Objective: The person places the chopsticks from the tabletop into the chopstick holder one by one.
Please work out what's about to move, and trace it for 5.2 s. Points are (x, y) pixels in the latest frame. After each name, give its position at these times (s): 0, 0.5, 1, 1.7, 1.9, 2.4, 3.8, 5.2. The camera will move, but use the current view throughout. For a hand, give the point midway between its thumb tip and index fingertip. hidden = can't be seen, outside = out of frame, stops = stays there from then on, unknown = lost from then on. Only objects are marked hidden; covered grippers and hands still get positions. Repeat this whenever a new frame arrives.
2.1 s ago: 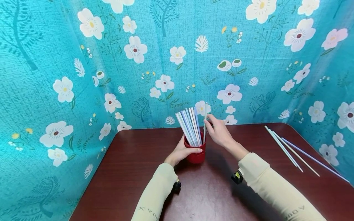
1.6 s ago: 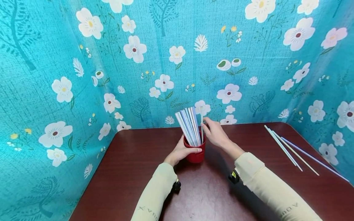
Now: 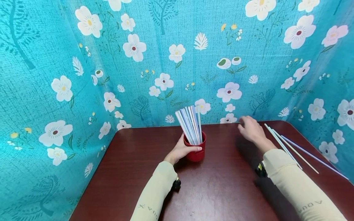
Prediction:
pale green chopstick: (280, 143) (280, 143) (280, 143) (281, 143) (281, 143) (271, 143) (247, 154) (226, 126)
right hand: (243, 124) (271, 135) (278, 141) (280, 143) (279, 144) (273, 144) (242, 148) (233, 111)

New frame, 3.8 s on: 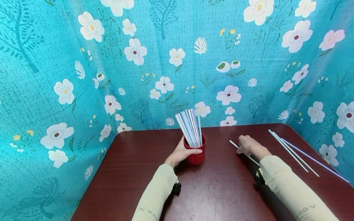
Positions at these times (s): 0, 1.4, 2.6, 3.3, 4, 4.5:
pale green chopstick: (247, 156) (225, 129) (209, 124) (202, 126) stops
right hand: (242, 151) (232, 114) (212, 116) (205, 122) (227, 125) (260, 132)

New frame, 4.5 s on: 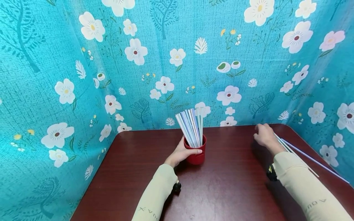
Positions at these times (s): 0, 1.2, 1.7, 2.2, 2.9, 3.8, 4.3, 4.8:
light blue chopstick: (287, 149) hidden (258, 153) (247, 154) (226, 132) (212, 117) (207, 126) (204, 127)

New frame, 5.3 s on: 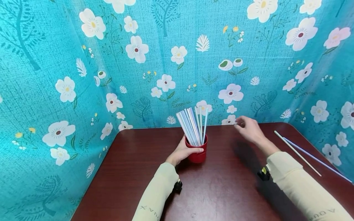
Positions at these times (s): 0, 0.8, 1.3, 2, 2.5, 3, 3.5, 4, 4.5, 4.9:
pale yellow-green chopstick: (297, 153) (297, 152) (281, 152) (259, 152) (250, 154) (240, 147) (231, 126) (225, 114) (214, 123) (210, 123)
lavender chopstick: (316, 159) (316, 159) (311, 162) (302, 165) stops
right hand: (238, 124) (290, 145) unknown

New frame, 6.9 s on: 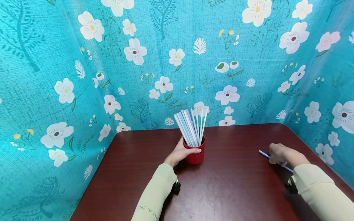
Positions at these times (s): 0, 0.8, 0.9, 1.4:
lavender chopstick: (290, 169) (236, 142) (232, 134) hidden
right hand: (276, 159) (234, 128) (232, 121) unknown

